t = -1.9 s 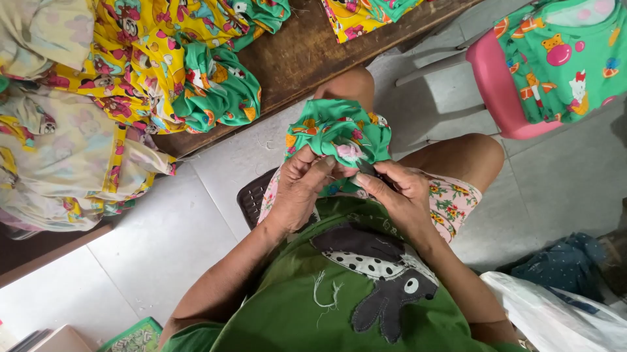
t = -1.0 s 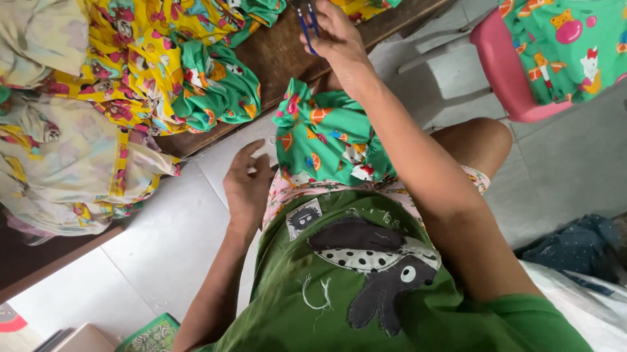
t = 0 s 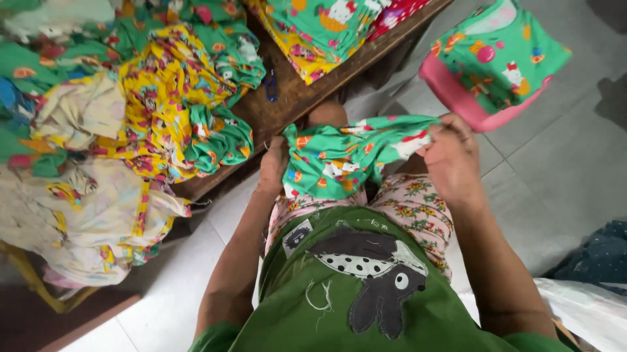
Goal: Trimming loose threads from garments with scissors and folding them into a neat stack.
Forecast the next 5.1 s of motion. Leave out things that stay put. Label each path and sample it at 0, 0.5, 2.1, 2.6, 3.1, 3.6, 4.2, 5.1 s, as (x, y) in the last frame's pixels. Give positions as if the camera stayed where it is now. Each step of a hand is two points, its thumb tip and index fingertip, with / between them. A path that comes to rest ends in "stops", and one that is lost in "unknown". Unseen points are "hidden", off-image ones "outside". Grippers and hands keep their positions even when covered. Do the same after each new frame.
green Hello Kitty print shirt: (348, 154) (427, 158) (433, 69) (431, 35) (369, 26) (327, 175) (324, 142) (318, 142)
left hand: (287, 137)/(288, 141) (216, 180)/(176, 114) (280, 12)/outside outside unknown
right hand: (431, 129)/(438, 129) outside unknown

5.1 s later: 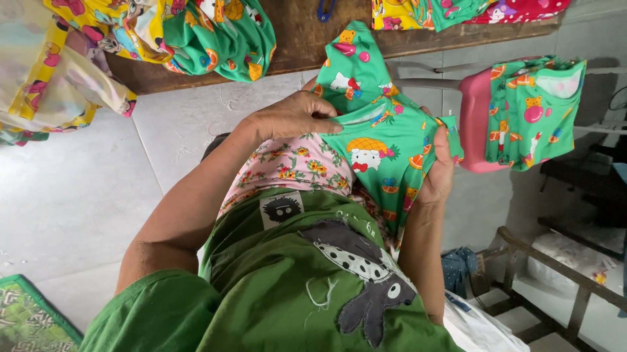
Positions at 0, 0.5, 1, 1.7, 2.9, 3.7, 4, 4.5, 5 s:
green Hello Kitty print shirt: (380, 132) (384, 133) (388, 134) (389, 135) (433, 185) (473, 184) (562, 255) (446, 190) (506, 196)
left hand: (336, 130)/(335, 128) (369, 140)/(368, 122) (362, 149)/(375, 123) (345, 130)/(355, 113) (402, 230)/(392, 215) (456, 180)/(475, 177) (399, 260)/(441, 266) (486, 244)/(480, 230) (521, 241)/(500, 229)
right hand: (439, 123)/(419, 105) (451, 127)/(424, 108) (461, 130)/(434, 107) (465, 131)/(442, 106) (414, 257)/(418, 233) (498, 249)/(503, 245) (568, 315)/(575, 311) (482, 231)/(471, 228) (494, 238)/(499, 241)

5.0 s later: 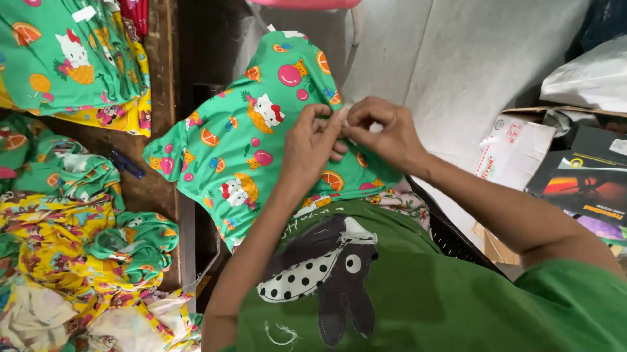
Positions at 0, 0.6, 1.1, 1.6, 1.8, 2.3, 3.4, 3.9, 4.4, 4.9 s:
green Hello Kitty print shirt: (257, 132) (264, 135) (274, 131) (267, 141) (265, 143) (265, 144) (254, 151) stops
left hand: (343, 115)/(336, 117) (295, 128)/(299, 125) (310, 135)/(302, 136) (340, 169)/(339, 169) (328, 175)/(335, 164) (316, 185)/(319, 182) (315, 179)/(310, 163) (325, 172)/(318, 149) (323, 174)/(315, 151) (326, 180)/(320, 155)
right hand: (342, 132)/(350, 126) (367, 170)/(370, 160) (382, 200)/(373, 195) (366, 202)/(363, 201) (377, 184)/(376, 181) (366, 173)/(370, 176) (343, 179)/(333, 161) (351, 192)/(348, 161) (355, 188)/(354, 163) (354, 199)/(360, 175)

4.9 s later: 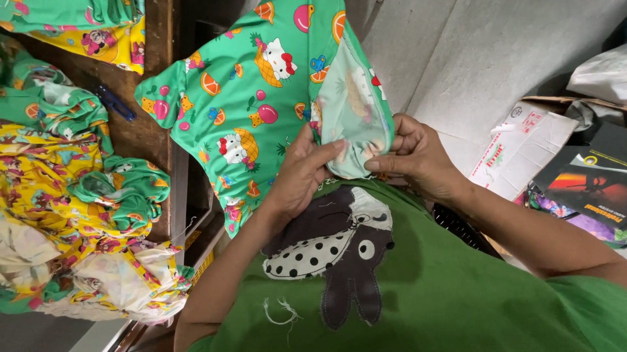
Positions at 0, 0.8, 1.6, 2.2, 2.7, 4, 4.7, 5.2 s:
green Hello Kitty print shirt: (265, 98) (273, 99) (227, 132) (185, 184) (171, 205) (179, 188) (166, 205) (200, 183)
left hand: (341, 142)/(336, 114) (357, 152)/(336, 108) (268, 142)/(256, 112) (233, 207)/(203, 169) (236, 226)/(199, 185) (237, 208)/(206, 168) (229, 230)/(194, 183) (212, 252)/(190, 235)
right hand: (368, 168)/(378, 143) (376, 160)/(388, 140) (294, 162)/(310, 145) (249, 201)/(261, 187) (241, 222)/(252, 207) (256, 203)/(266, 190) (248, 210)/(257, 190) (341, 177)/(336, 158)

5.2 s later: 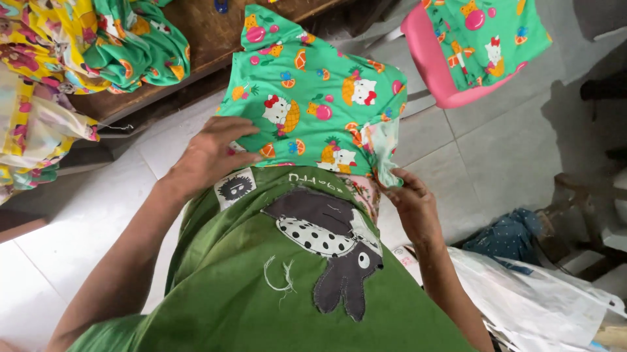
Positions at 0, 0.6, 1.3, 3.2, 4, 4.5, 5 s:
green Hello Kitty print shirt: (313, 103) (342, 67) (316, 115) (325, 124) stops
left hand: (262, 158)/(262, 129) (162, 48)/(175, 52) (202, 155)/(222, 150) (321, 94)/(325, 87) (325, 102)/(327, 96) (330, 80)/(331, 82) outside
right hand: (392, 186)/(398, 172) (520, 49)/(489, 33) (411, 189)/(408, 197) outside unknown

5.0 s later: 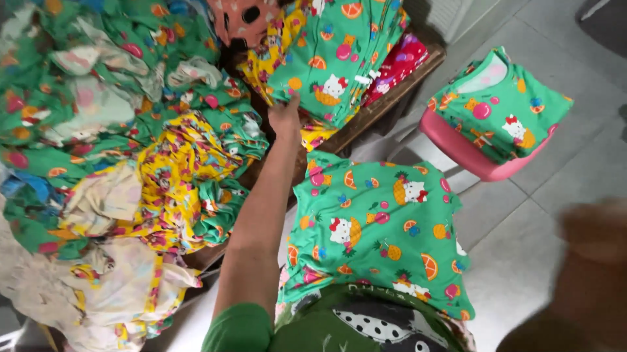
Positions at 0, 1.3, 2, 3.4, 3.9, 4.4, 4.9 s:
green Hello Kitty print shirt: (377, 230) (377, 230) (377, 230) (361, 221) (366, 215) (367, 219) (374, 220)
green Hello Kitty print shorts: (333, 57) (335, 55) (442, 93) (382, 232) (382, 219) (385, 218) (385, 196)
left hand: (295, 93)/(287, 108) (300, 84)/(293, 93) (388, 73)/(369, 44) (299, 293)/(305, 278) (295, 253)/(297, 242) (299, 229)/(307, 206) (292, 203)/(285, 196)
right hand: (622, 264)/(579, 205) (381, 219)/(376, 218) (406, 158)/(361, 153) (448, 312)/(445, 308) (454, 299)/(447, 290) (444, 304)/(440, 294) (467, 229)/(463, 222)

